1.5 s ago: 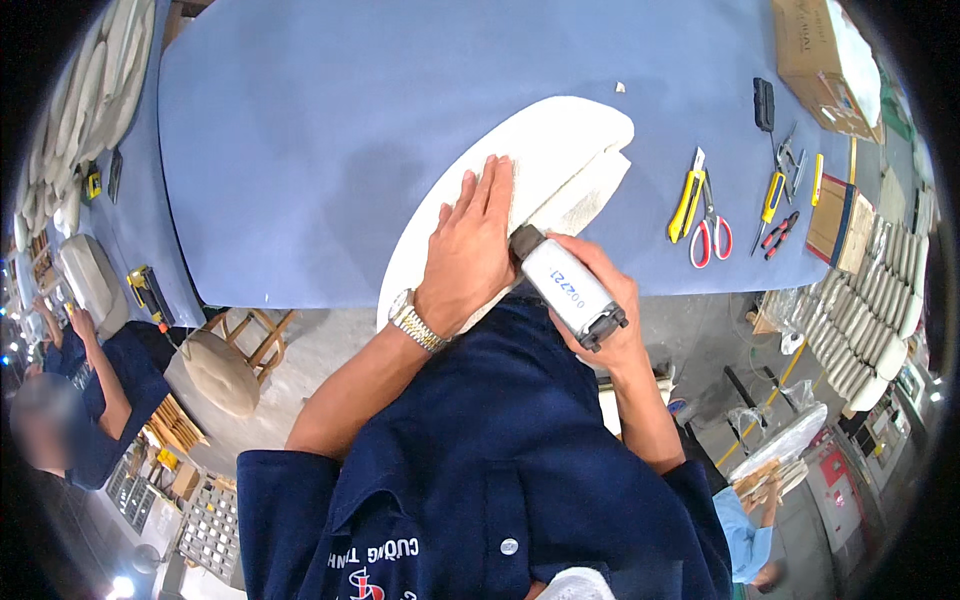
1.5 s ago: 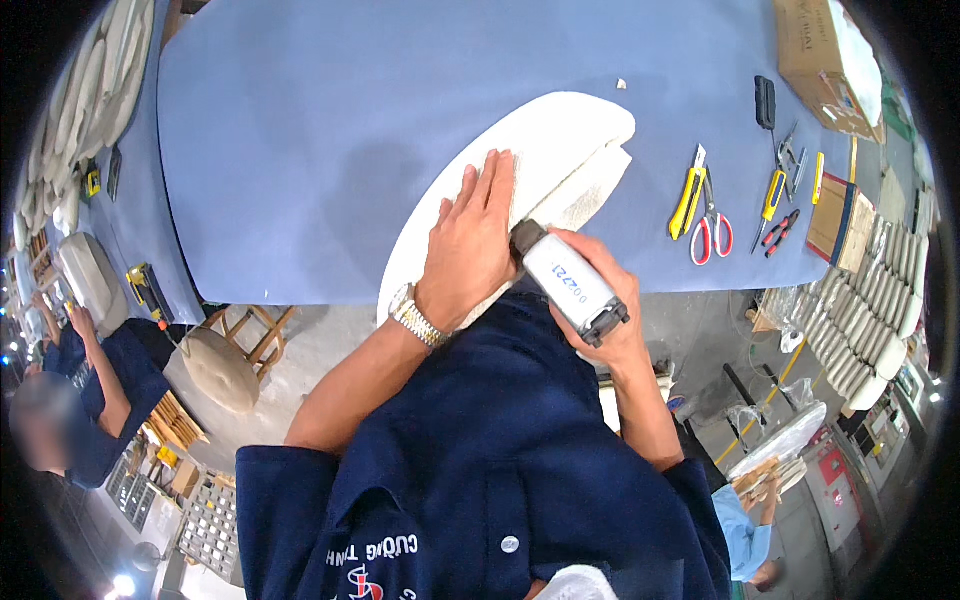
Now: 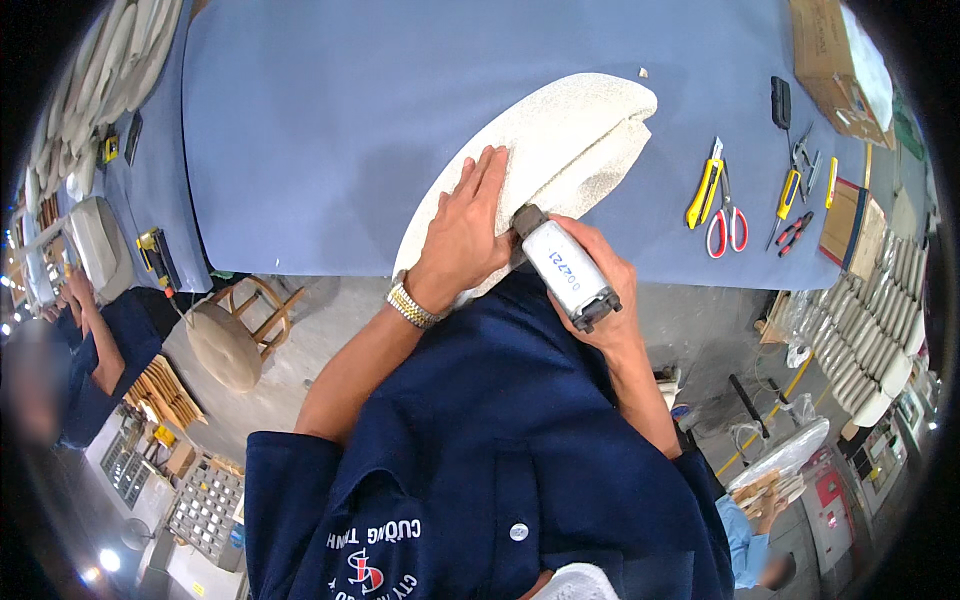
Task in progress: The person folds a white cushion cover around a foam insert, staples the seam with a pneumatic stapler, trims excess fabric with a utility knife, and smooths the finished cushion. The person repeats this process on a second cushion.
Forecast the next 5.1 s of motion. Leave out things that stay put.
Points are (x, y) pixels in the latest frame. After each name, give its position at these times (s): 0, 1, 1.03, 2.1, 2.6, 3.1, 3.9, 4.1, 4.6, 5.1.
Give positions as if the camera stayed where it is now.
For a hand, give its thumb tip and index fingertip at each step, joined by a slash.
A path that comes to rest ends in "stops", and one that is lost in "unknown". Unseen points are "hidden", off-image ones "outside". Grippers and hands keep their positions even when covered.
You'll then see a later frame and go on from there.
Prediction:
white fabric-covered cushion: (525, 172) (474, 159) (471, 158) (469, 112) stops
silver pneumatic stapler: (566, 267) (603, 279) (610, 280) (632, 425) (731, 320) (713, 227) (690, 204) (693, 219) (696, 228) (688, 240)
strip of metal staples: (813, 171) (813, 171) (813, 171) (813, 171) (813, 171) (813, 171) (800, 154) (802, 159) (823, 158) (711, 216)
left hand: (510, 229)/(497, 146) (458, 171)/(449, 108) (456, 171)/(449, 106) (576, 379)/(615, 342) (576, 308)/(584, 275) (554, 246)/(559, 210) (561, 273)/(556, 234) (568, 283)/(565, 246) (581, 290)/(581, 248) (595, 298)/(587, 256)
right hand: (551, 273)/(557, 215) (576, 282)/(602, 235) (584, 282)/(612, 237) (639, 434)/(669, 392) (733, 283)/(715, 254) (795, 196)/(795, 192) (786, 169)/(789, 173) (794, 173)/(795, 178) (825, 174)/(814, 173) (715, 189)/(707, 181)

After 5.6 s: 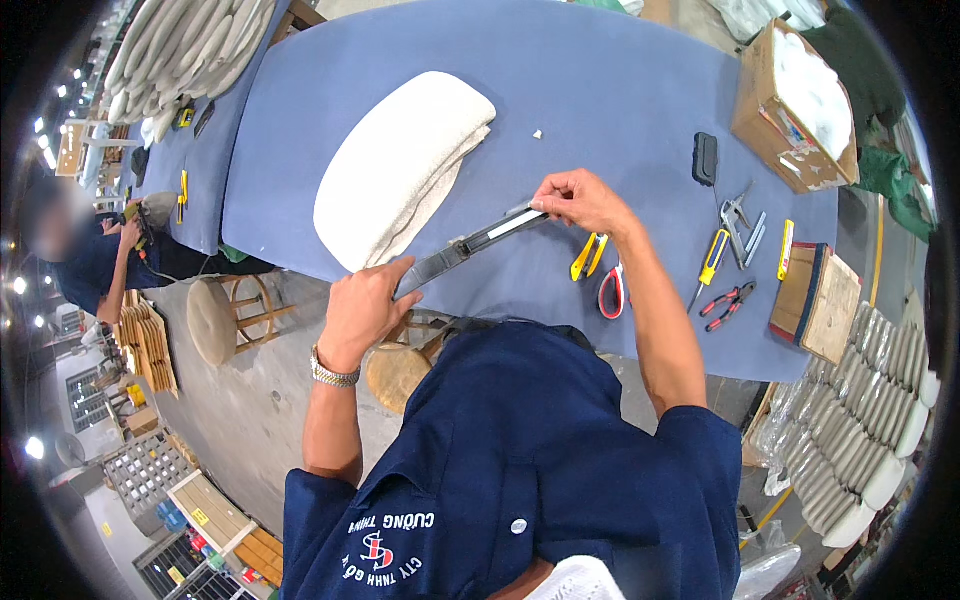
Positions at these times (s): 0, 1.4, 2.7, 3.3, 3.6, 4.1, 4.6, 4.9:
white fabric-covered cushion: (401, 169) (401, 169) (424, 177) (399, 169) (390, 206) (399, 203) (391, 225) (406, 222)
silver pneumatic stapler: (473, 244) (522, 248) (529, 196) (502, 219) stops
left hand: (418, 298)/(410, 262) (446, 291)/(447, 245) (379, 282)/(386, 245) (356, 266)/(351, 203) (349, 309)/(338, 249) (354, 313)/(346, 252) (348, 193)/(372, 179) (374, 193)/(395, 173)
right hand: (530, 205)/(535, 211) (579, 216)/(549, 228) (539, 221)/(557, 193) (399, 150)/(409, 175) (369, 187)/(395, 204) (383, 182)/(402, 205) (369, 213)/(372, 237) (382, 217)/(376, 235)

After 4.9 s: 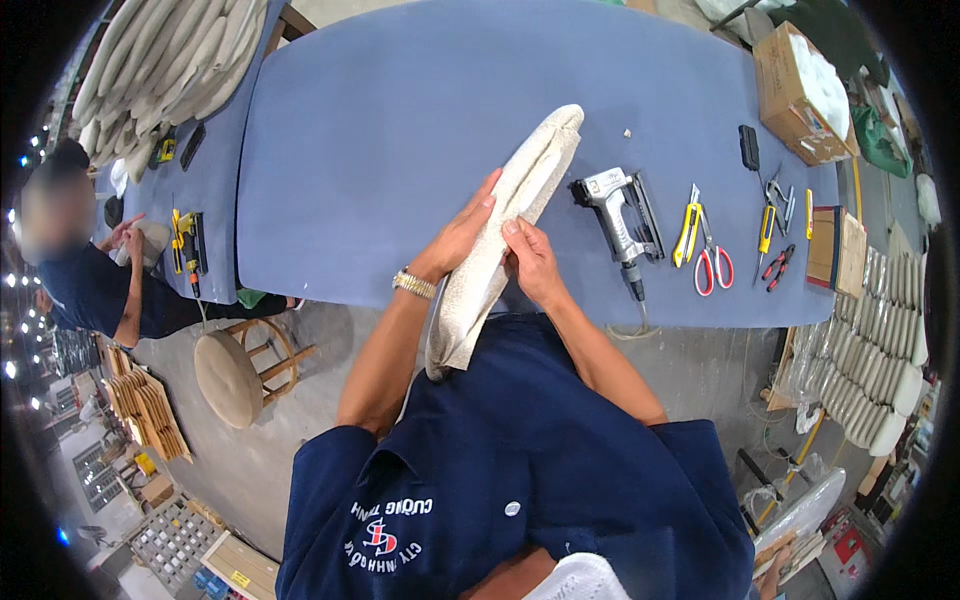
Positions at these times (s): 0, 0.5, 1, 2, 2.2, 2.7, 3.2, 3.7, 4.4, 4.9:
silver pneumatic stapler: (618, 216) (618, 216) (633, 213) (574, 247) (574, 255) (574, 264) (571, 265) (560, 274) (555, 288) (554, 297)
left hand: (489, 196)/(495, 174) (503, 236)/(479, 187) (514, 234)/(483, 187) (518, 252)/(497, 190) (515, 254)/(496, 191) (521, 258)/(499, 193) (535, 276)/(512, 188) (508, 281)/(481, 216) stops
right hand: (509, 223)/(497, 244) (569, 222)/(560, 221) (615, 222)/(632, 192) (567, 272)/(556, 219) (567, 276)/(554, 227) (568, 282)/(555, 235) (559, 286)/(547, 235) (548, 291)/(543, 241) (550, 302)/(535, 254) (549, 313)/(534, 265)

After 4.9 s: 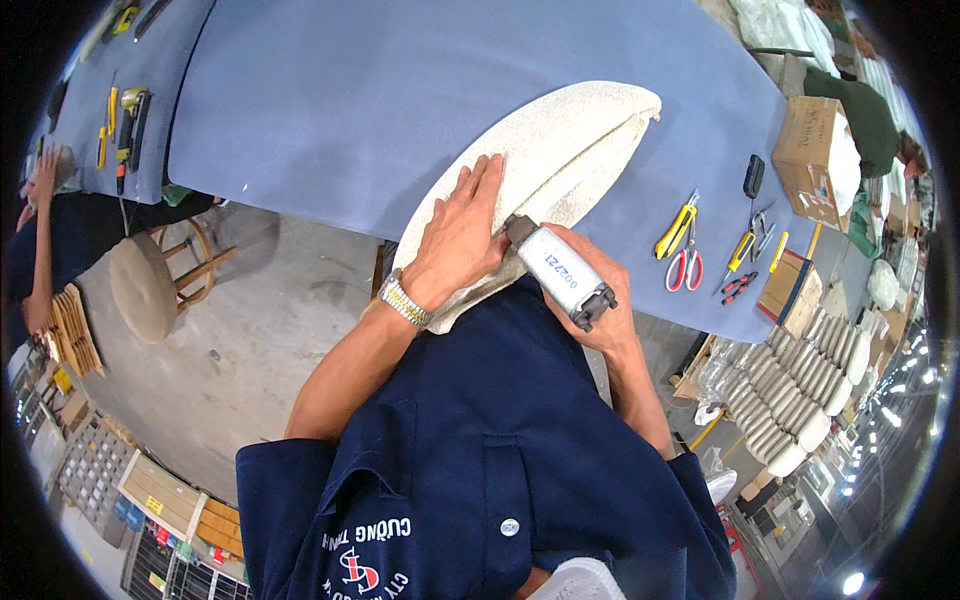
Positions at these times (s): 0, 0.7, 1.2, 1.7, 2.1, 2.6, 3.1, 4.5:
white fabric-covered cushion: (530, 187) (519, 180) (519, 185) (518, 186) (517, 189) (512, 182) (512, 181) (509, 188)
silver pneumatic stapler: (561, 270) (556, 257) (557, 268) (549, 279) (540, 293) (532, 280) (532, 294) (516, 320)
left hand: (499, 238)/(494, 158) (492, 247)/(471, 169) (495, 252)/(475, 173) (490, 255)/(477, 174) (485, 253)/(478, 175) (490, 264)/(455, 184) (486, 268)/(455, 193) (476, 286)/(442, 217)
right hand: (549, 285)/(549, 229) (544, 267)/(544, 213) (545, 282)/(539, 228) (537, 294)/(534, 236) (528, 302)/(526, 250) (522, 287)/(516, 237) (525, 307)/(515, 251) (509, 325)/(502, 278)

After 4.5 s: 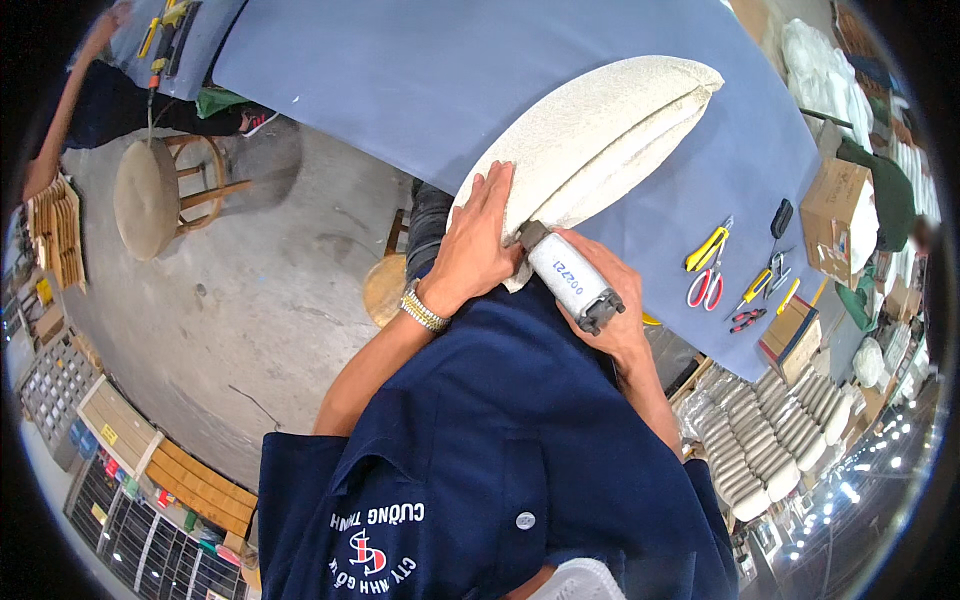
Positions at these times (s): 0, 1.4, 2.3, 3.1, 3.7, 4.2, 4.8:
white fabric-covered cushion: (579, 153) (574, 153) (576, 155) (581, 139) (591, 139) (570, 25) (607, 65)
silver pneumatic stapler: (571, 276) (551, 283) (536, 286) (612, 280) (654, 212) stops
left hand: (521, 242)/(505, 163) (497, 249)/(487, 171) (488, 257)/(479, 176) (493, 247)/(482, 176) (550, 264)/(559, 176) (439, 117)/(481, 10) (520, 83)/(550, 22)
right hand: (556, 284)/(561, 233) (538, 291)/(542, 239) (524, 299)/(525, 239) (589, 300)/(607, 245) (606, 115)/(634, 109) (544, 48)/(513, 5) (691, 180)/(713, 175)

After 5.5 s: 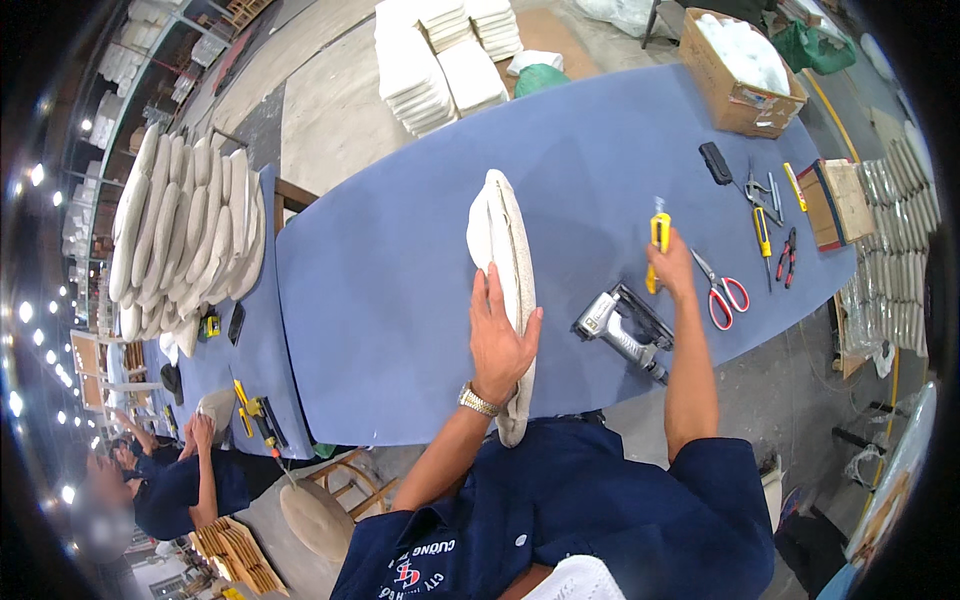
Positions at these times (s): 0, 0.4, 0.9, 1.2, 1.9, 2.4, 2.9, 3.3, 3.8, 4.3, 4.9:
yellow utility knife: (658, 246) (547, 229) (544, 236) (545, 234) (550, 230) (555, 233) (557, 252) (551, 260) (544, 261) (544, 254) (549, 279)
left hand: (537, 310)/(489, 264) (520, 202)/(502, 184) (505, 194)/(500, 198) (509, 192)/(504, 198) (510, 194)/(503, 198) (508, 193)/(504, 197) (508, 191)/(505, 194) (521, 201)/(512, 205) (496, 194)/(495, 198) stops
right hand: (649, 245)/(657, 236) (539, 205)/(537, 214) (527, 212)/(542, 219) (527, 213)/(543, 217) (527, 211)/(544, 207) (530, 226)/(550, 221) (531, 241)/(553, 233) (532, 241)/(549, 236) (527, 243)/(540, 237) (526, 246)/(536, 239) (524, 262)/(543, 258)

